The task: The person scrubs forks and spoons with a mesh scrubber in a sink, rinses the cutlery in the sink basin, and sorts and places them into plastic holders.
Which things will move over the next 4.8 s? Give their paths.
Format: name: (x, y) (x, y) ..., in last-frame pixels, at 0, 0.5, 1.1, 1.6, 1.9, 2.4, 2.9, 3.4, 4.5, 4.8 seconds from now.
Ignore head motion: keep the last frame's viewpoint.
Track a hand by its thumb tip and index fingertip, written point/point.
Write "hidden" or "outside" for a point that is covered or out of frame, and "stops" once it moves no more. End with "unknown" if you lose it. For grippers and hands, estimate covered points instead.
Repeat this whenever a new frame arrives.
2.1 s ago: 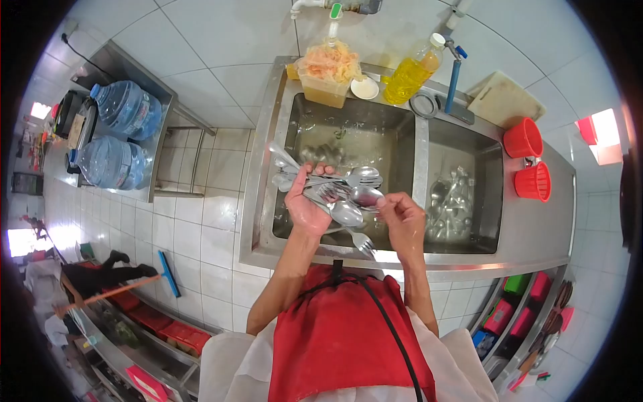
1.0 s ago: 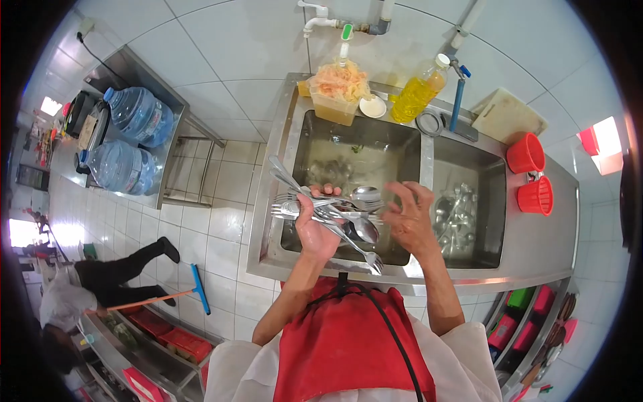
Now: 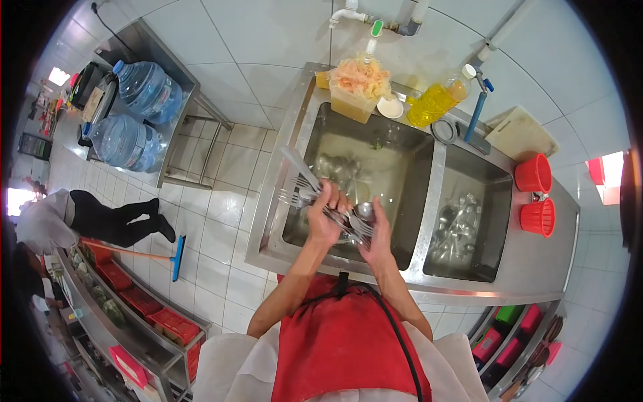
bunch of steel forks and spoons: (332, 206) (336, 200) (321, 210) (321, 202) (322, 204) (320, 207) (346, 205) (343, 204) (352, 226) (346, 206)
yellow-orange mesh scrubber: (360, 78) (360, 78) (356, 83) (359, 90) (363, 83) (398, 73) (396, 177) (410, 155) (382, 177) (402, 143)
left hand: (326, 180)/(330, 189) (337, 184)/(342, 198) (338, 201)/(328, 217) (334, 186)/(328, 201) (337, 193)/(340, 194) (328, 183)/(327, 189) (365, 198)/(366, 187) (347, 209)/(341, 202) (373, 224)/(368, 218) (360, 188)/(353, 190)
right hand: (381, 196)/(359, 199) (402, 203)/(396, 204) (349, 102)/(352, 100) (359, 102)/(352, 89) (366, 95)/(363, 89) (414, 68)/(400, 56) (398, 172)/(405, 154) (411, 156)/(426, 147) (388, 187)/(404, 167) (405, 155)/(420, 138)

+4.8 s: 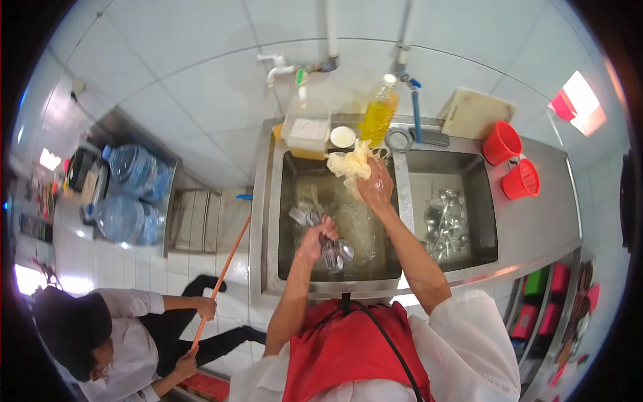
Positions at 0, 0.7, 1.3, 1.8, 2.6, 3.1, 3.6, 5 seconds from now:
bunch of steel forks and spoons: (321, 234) (342, 242) (364, 226) (354, 227) (423, 213) (441, 229) hidden hidden
yellow-orange mesh scrubber: (352, 166) (404, 216) (404, 219) (392, 221) (436, 202) (508, 241) (477, 239) (463, 229)
left hand: (330, 216)/(324, 219) (343, 230)/(337, 233) (379, 219)/(366, 221) (375, 215)/(375, 212) (434, 204)/(428, 201) (451, 219)/(442, 219) (317, 217)/(297, 221) (362, 212)/(340, 220)
right hand: (358, 175)/(367, 156) (409, 216)/(402, 212) (399, 224)/(391, 216) (395, 237)/(390, 224) (437, 210)/(441, 198) (513, 242)/(511, 238) (479, 242)/(480, 237) (464, 227)/(464, 224)

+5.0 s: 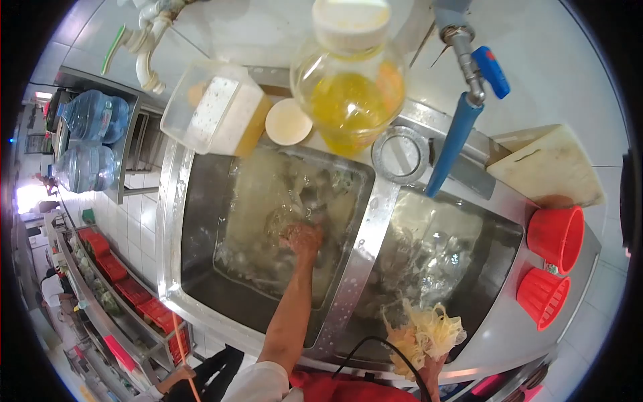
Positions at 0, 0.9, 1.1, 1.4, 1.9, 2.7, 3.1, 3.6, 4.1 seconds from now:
yellow-orange mesh scrubber: (425, 337) (426, 328) (427, 331) (429, 331) (411, 331) (432, 367) outside (227, 235) (244, 379)
bunch of steel forks and spoons: hidden hidden (311, 200) (293, 209) (285, 200) (255, 287) (271, 327) (274, 318) outside
left hand: (321, 220)/(289, 219) (329, 204)/(298, 202) (319, 208)/(298, 201) (302, 212)/(286, 210) (299, 205)/(290, 201) (262, 289)/(251, 286) (266, 340)/(258, 328) (270, 326)/(266, 324) (291, 397)/(298, 386)
right hand: (425, 341)/(434, 326) (428, 336)/(440, 321) (429, 336)/(438, 323) (427, 337)/(435, 323) (411, 342)/(413, 331) (452, 361)/(446, 346) outside (255, 229)/(241, 204) (273, 384)/(262, 376)

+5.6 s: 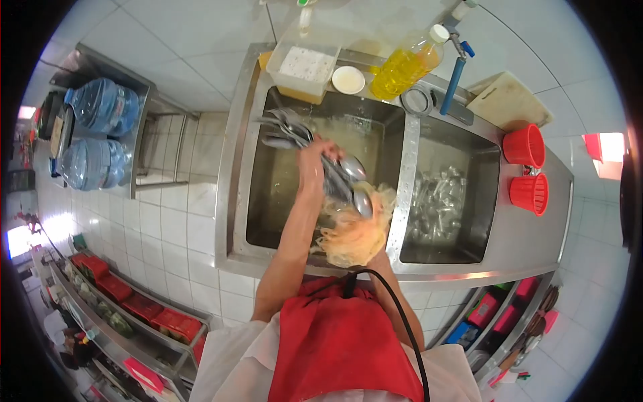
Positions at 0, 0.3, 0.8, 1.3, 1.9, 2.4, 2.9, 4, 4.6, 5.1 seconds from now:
yellow-orange mesh scrubber: (357, 231) (388, 230) (365, 184) (431, 226) (450, 259) (461, 255) (473, 261) (449, 242) (449, 234) (452, 230)
bunch of steel forks and spoons: (321, 163) (302, 157) (298, 186) (323, 207) (420, 237) (453, 249) (443, 205) hidden hidden hidden
bunch of steel forks and spoons: hidden hidden hidden hidden hidden hidden hidden hidden (320, 190) (323, 166)
left hand: (335, 140)/(325, 136) (295, 135)/(299, 139) (310, 170)/(314, 171) (326, 216)/(309, 200) (423, 222)/(434, 208) (449, 251)/(446, 248) (451, 195)/(438, 182) (299, 205)/(299, 177) (321, 194)/(312, 185) (333, 158)/(322, 159)
right hand: (373, 202)/(353, 197) (403, 218)/(387, 210) (369, 196)/(374, 171) (439, 218)/(438, 210) (463, 251)/(455, 243) (469, 250)/(462, 244) (483, 254)/(477, 246) (456, 234)/(447, 236) (455, 228)/(447, 231) (458, 224)/(451, 226)

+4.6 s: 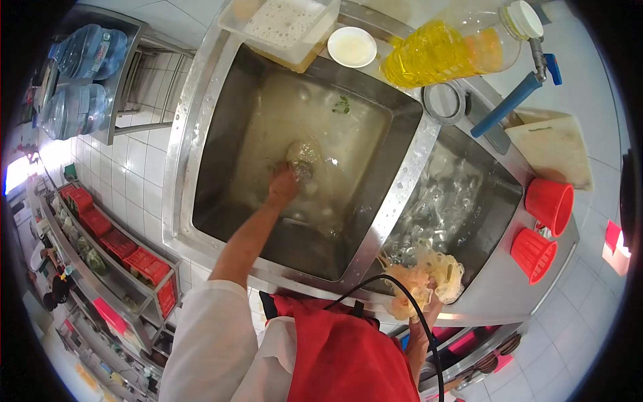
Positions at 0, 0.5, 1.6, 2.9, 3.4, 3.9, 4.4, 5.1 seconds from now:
bunch of steel forks and spoons: (297, 171) (309, 142) (315, 110) (309, 123) (253, 171) (251, 172) (254, 159) (314, 194)
left hand: (297, 176)/(291, 162) (323, 136)/(310, 133) (321, 102)/(313, 95) (321, 129)/(324, 123) (272, 171)/(259, 175) (261, 170)/(242, 180) (259, 162)/(256, 160) (315, 185)/(320, 175)

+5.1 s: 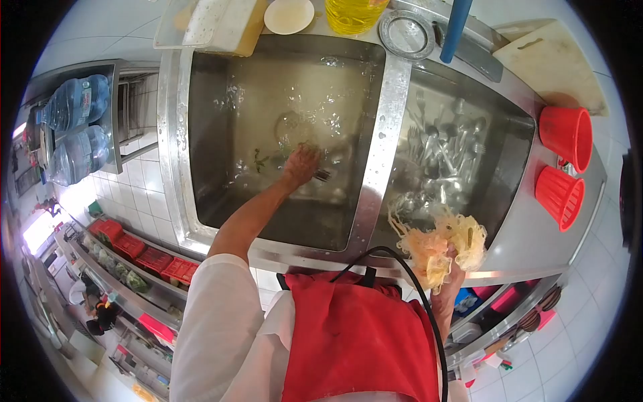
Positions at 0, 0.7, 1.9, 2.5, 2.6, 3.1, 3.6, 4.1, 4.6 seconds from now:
bunch of steel forks and spoons: (312, 168) (259, 168) (282, 171) (284, 181) (290, 182) (276, 192) (303, 197) (312, 181) (325, 169)
left hand: (311, 159)/(315, 147) (263, 173)/(269, 155) (281, 168)/(282, 162) (289, 187)/(289, 169) (293, 188)/(295, 170) (281, 203)/(280, 177) (300, 205)/(294, 191) (305, 183)/(305, 173) (322, 175)/(318, 158)

